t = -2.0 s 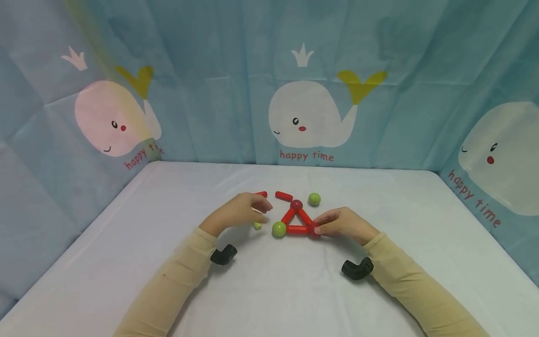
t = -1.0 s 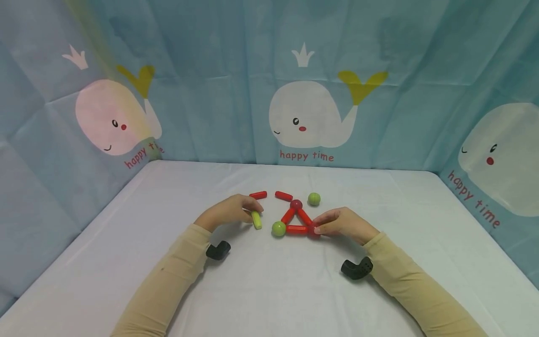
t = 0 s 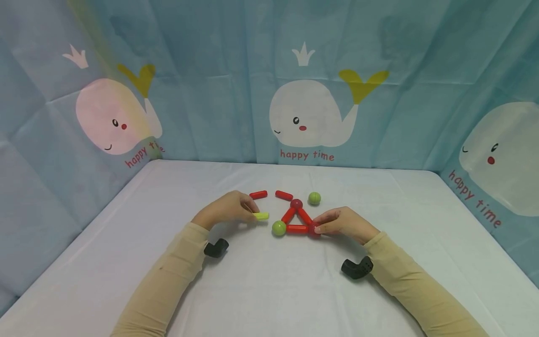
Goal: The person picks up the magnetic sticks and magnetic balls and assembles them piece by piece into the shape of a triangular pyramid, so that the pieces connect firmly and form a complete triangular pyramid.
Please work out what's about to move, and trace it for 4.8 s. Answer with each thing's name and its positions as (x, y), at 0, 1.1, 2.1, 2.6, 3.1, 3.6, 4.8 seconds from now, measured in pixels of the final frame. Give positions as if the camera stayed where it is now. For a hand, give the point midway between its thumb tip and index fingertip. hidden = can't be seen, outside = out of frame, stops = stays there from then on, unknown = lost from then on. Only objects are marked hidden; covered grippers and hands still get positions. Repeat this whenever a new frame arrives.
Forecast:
red triangle of magnetic sticks and balls: (296, 221) (297, 222) (295, 226) (294, 228) (291, 237) (292, 237) (292, 226)
lime green magnetic stick: (260, 216) (287, 213) (288, 220) (290, 226) (290, 236) (296, 237) (300, 221)
left hand: (251, 220) (281, 217) (279, 225) (269, 212) (274, 220) (272, 226) (268, 223)
right hand: (309, 228) (309, 228) (308, 228) (308, 226) (306, 232) (307, 224) (303, 242)

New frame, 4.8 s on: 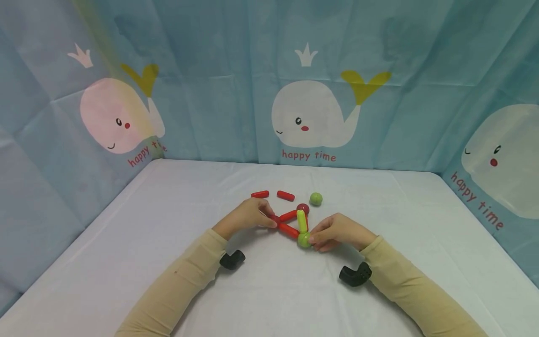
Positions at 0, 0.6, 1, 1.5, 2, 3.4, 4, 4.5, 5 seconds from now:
lime green magnetic stick: (302, 221) (303, 222) (304, 222) (303, 221) (303, 219) (302, 220) (297, 224) (295, 227) (293, 229)
red magnetic stick: (260, 195) (260, 195) (262, 195) (260, 203) (268, 202) (285, 217) stops
left hand: (270, 223) (263, 200) (256, 195) (249, 208) (259, 206) (277, 220) (265, 224) (268, 221) (267, 220)
right hand: (304, 242) (303, 242) (303, 242) (303, 239) (304, 235) (304, 236) (302, 238) (308, 218) (308, 221)

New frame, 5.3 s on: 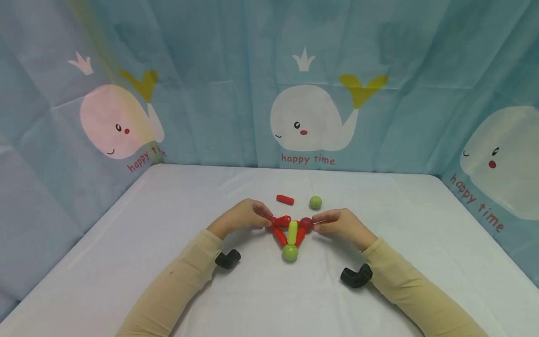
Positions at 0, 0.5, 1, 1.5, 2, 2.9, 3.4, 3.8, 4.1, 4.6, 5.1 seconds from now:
lime green magnetic stick: (292, 233) (291, 233) (286, 236) (285, 234) (286, 234) (281, 222) stops
left hand: (266, 223) (267, 222) (269, 221) (271, 220) (266, 244) (268, 230) stops
right hand: (308, 224) (308, 227) (306, 232) (305, 235) (305, 237) (304, 234) (307, 200) (289, 189) (284, 191) (279, 195) (279, 199)

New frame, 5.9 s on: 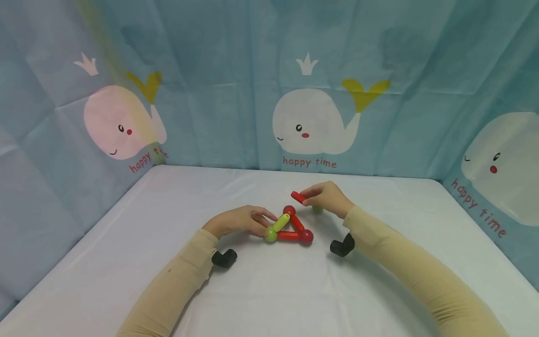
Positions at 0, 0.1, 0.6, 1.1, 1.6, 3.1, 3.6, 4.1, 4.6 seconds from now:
red magnetic stick: (299, 198) (303, 201) (305, 213) (302, 216) (299, 219) (297, 217) stops
left hand: (268, 229) (268, 229) (268, 226) (267, 226) (268, 226) (282, 215) stops
right hand: (296, 200) (300, 202) (303, 214) (300, 217) (296, 220) (291, 218) stops

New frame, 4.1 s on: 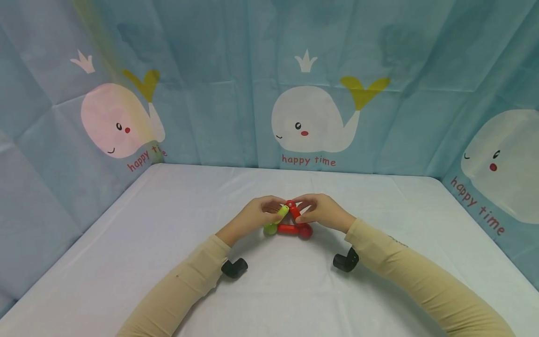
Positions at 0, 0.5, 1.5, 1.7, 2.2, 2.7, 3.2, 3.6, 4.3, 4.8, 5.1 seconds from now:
green magnetic ball: (317, 204) (317, 204) (317, 204) (317, 204) (317, 204) (317, 204) (317, 205) (316, 205) (316, 201) (313, 197) (310, 195)
left hand: (280, 212) (280, 212) (268, 224) stops
right hand: (289, 212) (289, 213) (301, 226) (302, 222) (308, 212) (321, 197) (313, 202) (314, 203) (311, 199) (308, 195) (305, 192)

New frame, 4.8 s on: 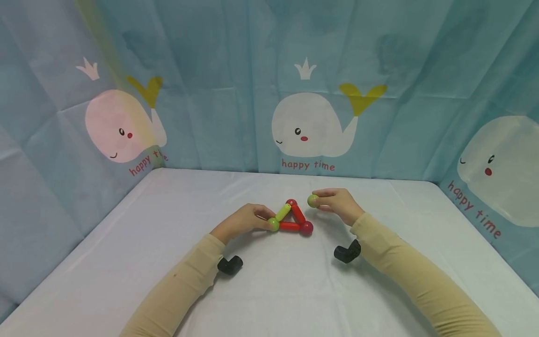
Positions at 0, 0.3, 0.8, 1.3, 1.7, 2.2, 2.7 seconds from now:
green magnetic ball: (313, 200) (310, 198) (306, 191) (300, 192) (298, 194) (293, 197) (291, 200)
right hand: (308, 198) (305, 196) (302, 189) (294, 190) (292, 192) (286, 195) (283, 199)

